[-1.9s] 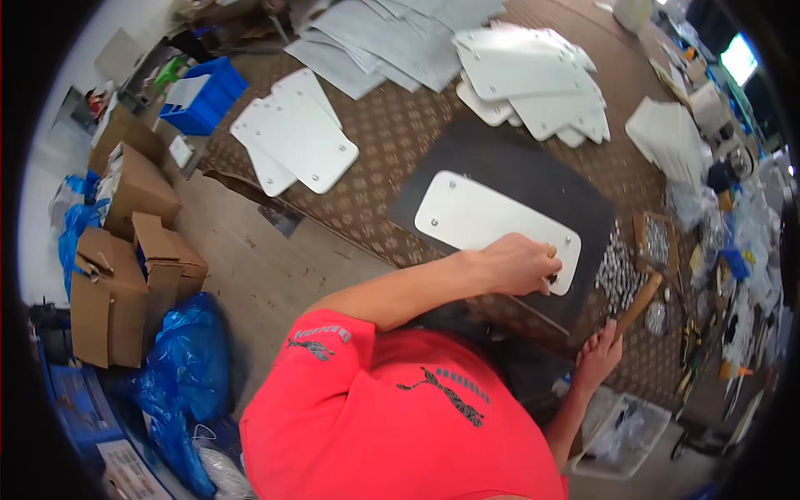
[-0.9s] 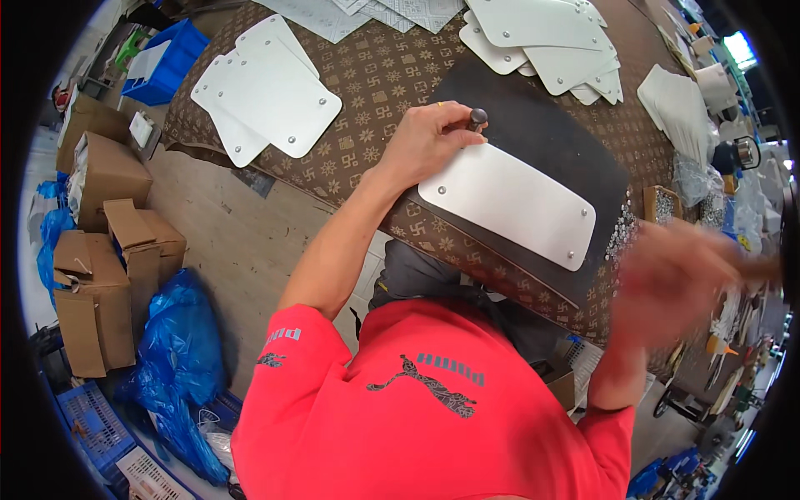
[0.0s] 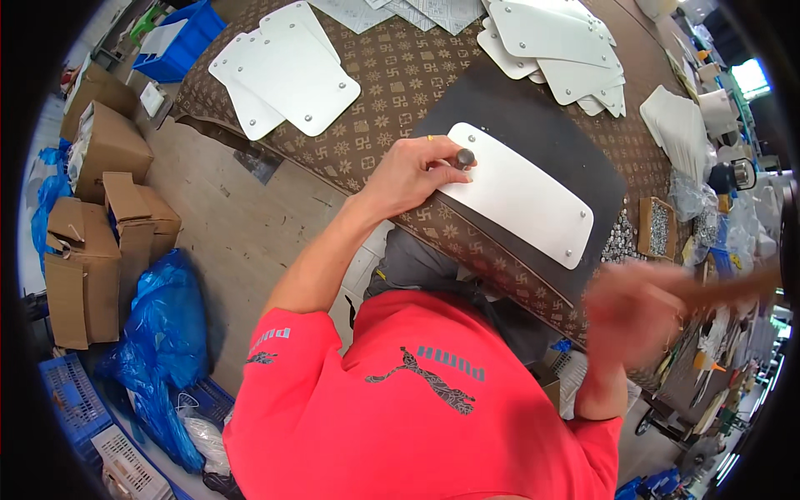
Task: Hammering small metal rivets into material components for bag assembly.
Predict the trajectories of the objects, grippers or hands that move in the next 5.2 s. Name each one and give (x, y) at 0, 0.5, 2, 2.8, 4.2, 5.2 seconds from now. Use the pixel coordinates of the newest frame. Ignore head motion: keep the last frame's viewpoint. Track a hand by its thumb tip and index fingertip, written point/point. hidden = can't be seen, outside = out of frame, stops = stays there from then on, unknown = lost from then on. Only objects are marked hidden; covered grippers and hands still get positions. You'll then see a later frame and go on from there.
wooden-handled hammer: (738, 287) (681, 278) (673, 333) (632, 280) (636, 291) (632, 292)
metal rivet punch: (464, 160) (568, 169) (584, 250) (457, 124) hidden hidden
white riveted panel: (519, 194) (519, 194) (519, 194) (498, 193) (561, 40) (561, 40)
white riveted panel: (304, 81) (304, 81) (304, 81) (304, 81) (310, 82) (526, 181)
left hand: (459, 177)/(464, 165) (571, 181)/(574, 170) (577, 257)/(582, 253) (450, 156)/(461, 121) (265, 117)/(298, 82) (522, 238)/(537, 224)
right hand: (627, 285)/(613, 291) (633, 306)/(621, 319) (652, 386)/(636, 391) (607, 301)/(595, 318) stops

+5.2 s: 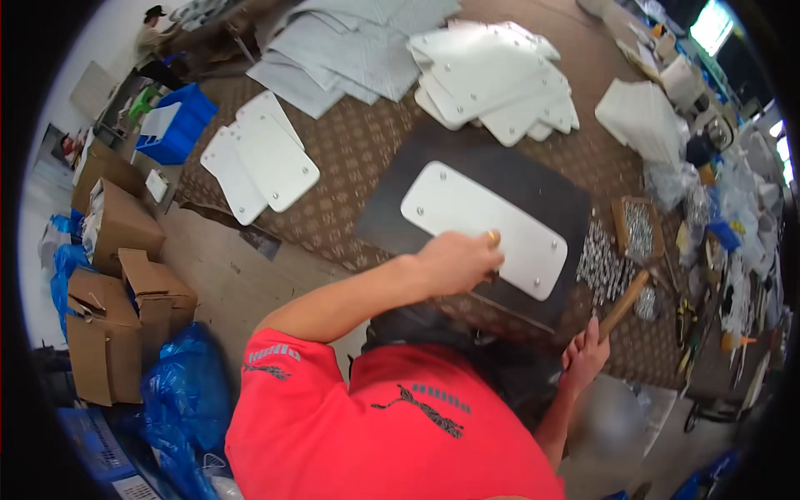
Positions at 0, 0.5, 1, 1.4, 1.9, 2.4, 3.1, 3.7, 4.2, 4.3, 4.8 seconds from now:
wooden-handled hammer: (624, 304) (600, 261) (754, 244) (588, 179) (586, 200) (500, 222) (678, 329) (648, 299) (719, 425) hidden (639, 323)
metal rivet punch: hidden (444, 154) (460, 159) (462, 158) (436, 187) (448, 193) (573, 236) (570, 235) (557, 277) (563, 281) (497, 181)
left hand: (491, 279)/(503, 263) (450, 158)/(452, 148) (462, 169)/(464, 161) (463, 175)/(465, 165) (442, 197)/(444, 186) (442, 211)/(447, 200) (573, 245)/(579, 236) (568, 245)/(569, 236) (546, 285)/(558, 278) (553, 288)/(563, 281) (519, 202)/(514, 188)
right hand: (597, 319)/(591, 336) (571, 303)/(571, 318) (737, 247)/(694, 254) (548, 221)/(556, 240) (563, 265)/(564, 287) (508, 281)/(520, 292) (639, 346)/(627, 354) (618, 335)/(611, 347) (685, 396)/(669, 401) (693, 450)/(678, 448) (606, 347)/(598, 361)

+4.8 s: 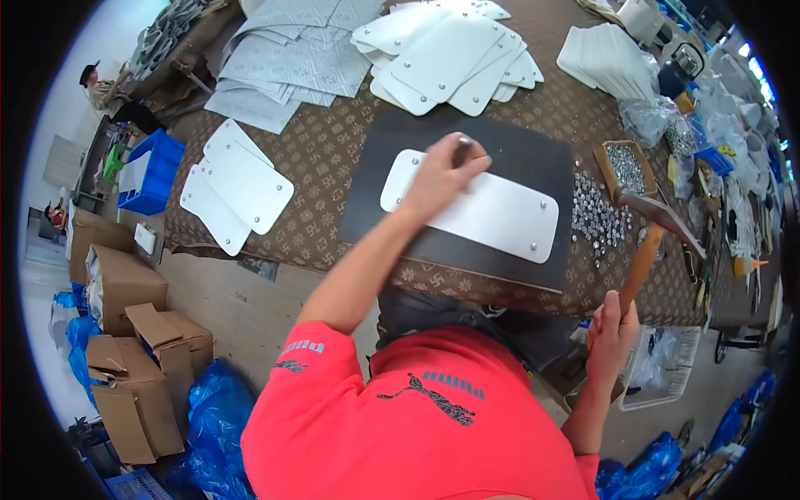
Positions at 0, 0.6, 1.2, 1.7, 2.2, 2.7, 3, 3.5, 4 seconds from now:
wooden-handled hammer: (641, 262) (626, 256) (628, 252) (627, 246) (626, 247) (624, 251) (625, 243) (622, 242) (529, 171)
metal rivet punch: (461, 152) (391, 108) (256, 161) hidden hidden hidden hidden (396, 181) (401, 163)
white riveted panel: (475, 207) (472, 131) (415, 47) stops
white riveted panel: (252, 187) (252, 187) (252, 187) (252, 180) (250, 177) (258, 174) (401, 179) (463, 219) (463, 219)
left hand: (488, 167)/(481, 155) (404, 130)/(399, 114) (264, 161)/(247, 149) (290, 232)/(278, 215) (250, 213)/(259, 191) (265, 214)/(276, 190) (423, 209)/(440, 185) (418, 202)/(419, 189) (411, 174)/(407, 162)
right hand: (613, 294)/(608, 310) (605, 271)/(600, 284) (604, 266)/(600, 280) (604, 262)/(601, 280) (603, 262)/(598, 275) (603, 268)/(599, 279) (603, 264)/(600, 276) (602, 267)/(601, 280) (531, 231)/(536, 244)

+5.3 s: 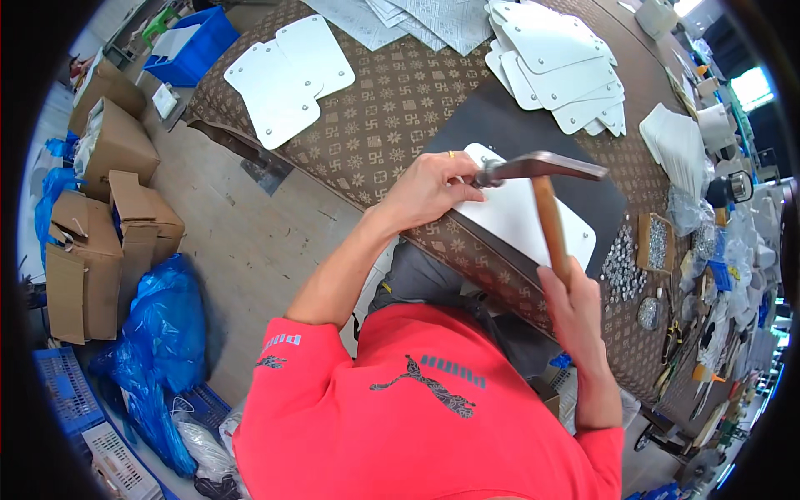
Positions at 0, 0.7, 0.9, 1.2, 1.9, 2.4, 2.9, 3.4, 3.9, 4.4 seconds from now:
wooden-handled hammer: (549, 219) (684, 315) (732, 419) (640, 290) (608, 328) (625, 304) (615, 301) (626, 297) stops
metal rivet punch: (481, 179) (593, 220) (596, 225) (598, 224) (579, 267) (540, 145) (477, 36) (382, 67) (275, 127) hidden
white riveted panel: (525, 212) (525, 212) (525, 212) (525, 212) (525, 212) (520, 217) (546, 83) (517, 26) stops
white riveted panel: (272, 96) (272, 96) (272, 96) (272, 96) (272, 96) (272, 96) (272, 96) (272, 96) (303, 80) (521, 213)
left hand: (478, 197)/(480, 182) (595, 232)/(598, 223) (594, 237)/(597, 226) (593, 236)/(599, 226) (573, 279)/(579, 271) (482, 180)/(498, 152) (491, 64)/(479, 51) (262, 119)/(256, 94) (266, 125)/(290, 95) (570, 266)/(578, 256)
right hand: (548, 270)/(554, 283) (644, 338)/(632, 347) (698, 369)/(683, 366) (610, 331)/(602, 343) (584, 363)/(585, 372) (600, 329)/(595, 344) (592, 317)/(587, 327) (602, 311)/(595, 323) stops

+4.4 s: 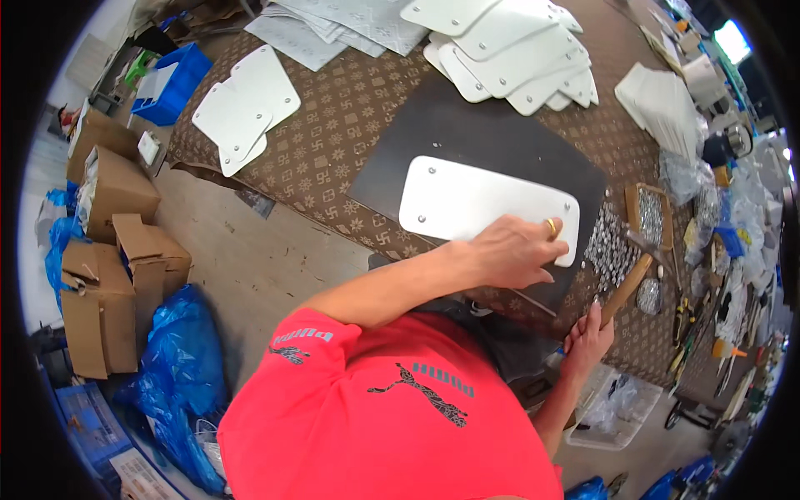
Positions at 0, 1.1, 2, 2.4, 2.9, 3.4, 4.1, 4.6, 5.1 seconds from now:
wooden-handled hammer: (626, 287) (733, 259) (553, 227) (662, 278) (686, 298) (649, 263) (621, 301) (638, 289) (628, 278)
metal rivet punch: hidden (452, 150) (440, 200) (498, 164) (579, 188) (587, 189) (580, 245) (508, 147) (387, 37)
white riveted panel: (488, 207) (496, 211) (496, 211) (496, 211) (496, 211) (496, 211) (496, 211) (495, 212) (510, 27)
left hand: (547, 258)/(555, 246) (449, 167)/(454, 157) (434, 217)/(441, 204) (508, 179)/(512, 166) (582, 200)/(586, 191) (587, 201)/(589, 190) (576, 254)/(580, 247) (431, 244)/(446, 206) (399, 30)/(413, 5)
right hand: (599, 301)/(595, 317) (599, 251)/(590, 266) (512, 301)/(525, 306) (607, 330)/(591, 342) (644, 340)/(623, 347) (624, 309)/(614, 324) (582, 352)/(584, 365) (612, 312)/(597, 326) (603, 294)/(592, 304)

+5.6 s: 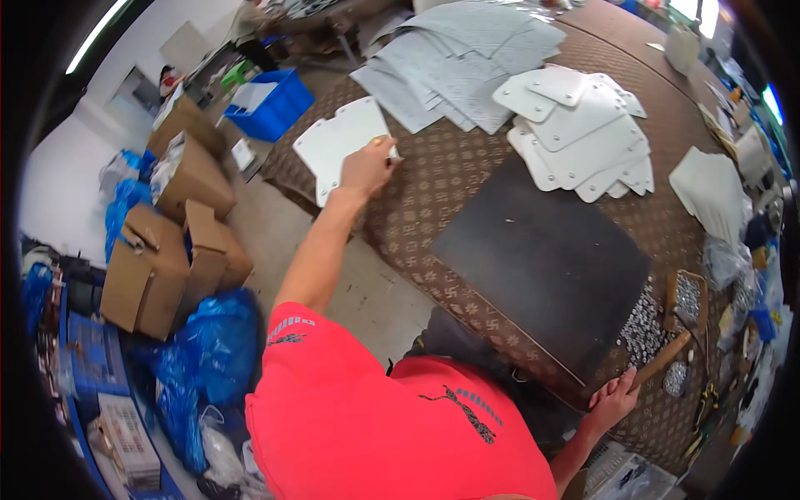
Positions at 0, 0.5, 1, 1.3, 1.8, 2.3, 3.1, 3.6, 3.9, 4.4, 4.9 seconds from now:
wooden-handled hammer: (661, 359) (659, 351) (655, 349) (656, 362) (622, 267) (589, 233) (570, 272) (689, 359) hidden (677, 364) (643, 372)
metal rivet punch: hidden hidden hidden (534, 228) (510, 201) (517, 192) (498, 233) (617, 261) (619, 267) (611, 288) (604, 310)
white riveted panel: (328, 150) (334, 158) (525, 256) (541, 269) stops
left hand: (398, 163)/(392, 143) (352, 192)/(352, 180) (593, 326)/(588, 311) (539, 239)/(542, 232) (515, 211)/(517, 203) (516, 214)/(516, 206) (499, 242)/(503, 233) (622, 269)/(626, 264) (620, 279)/(623, 273) (611, 300)/(617, 294) (598, 321)/(603, 315)
right hand: (634, 370)/(621, 382) (634, 364)/(622, 377) (631, 365)/(620, 378) (628, 370)/(619, 382) (593, 320)/(587, 334) (575, 301)/(577, 320) (558, 328)/(558, 344) (644, 394)/(625, 407) (711, 439)/(694, 440) (637, 401)/(624, 419) (607, 411)/(602, 422)

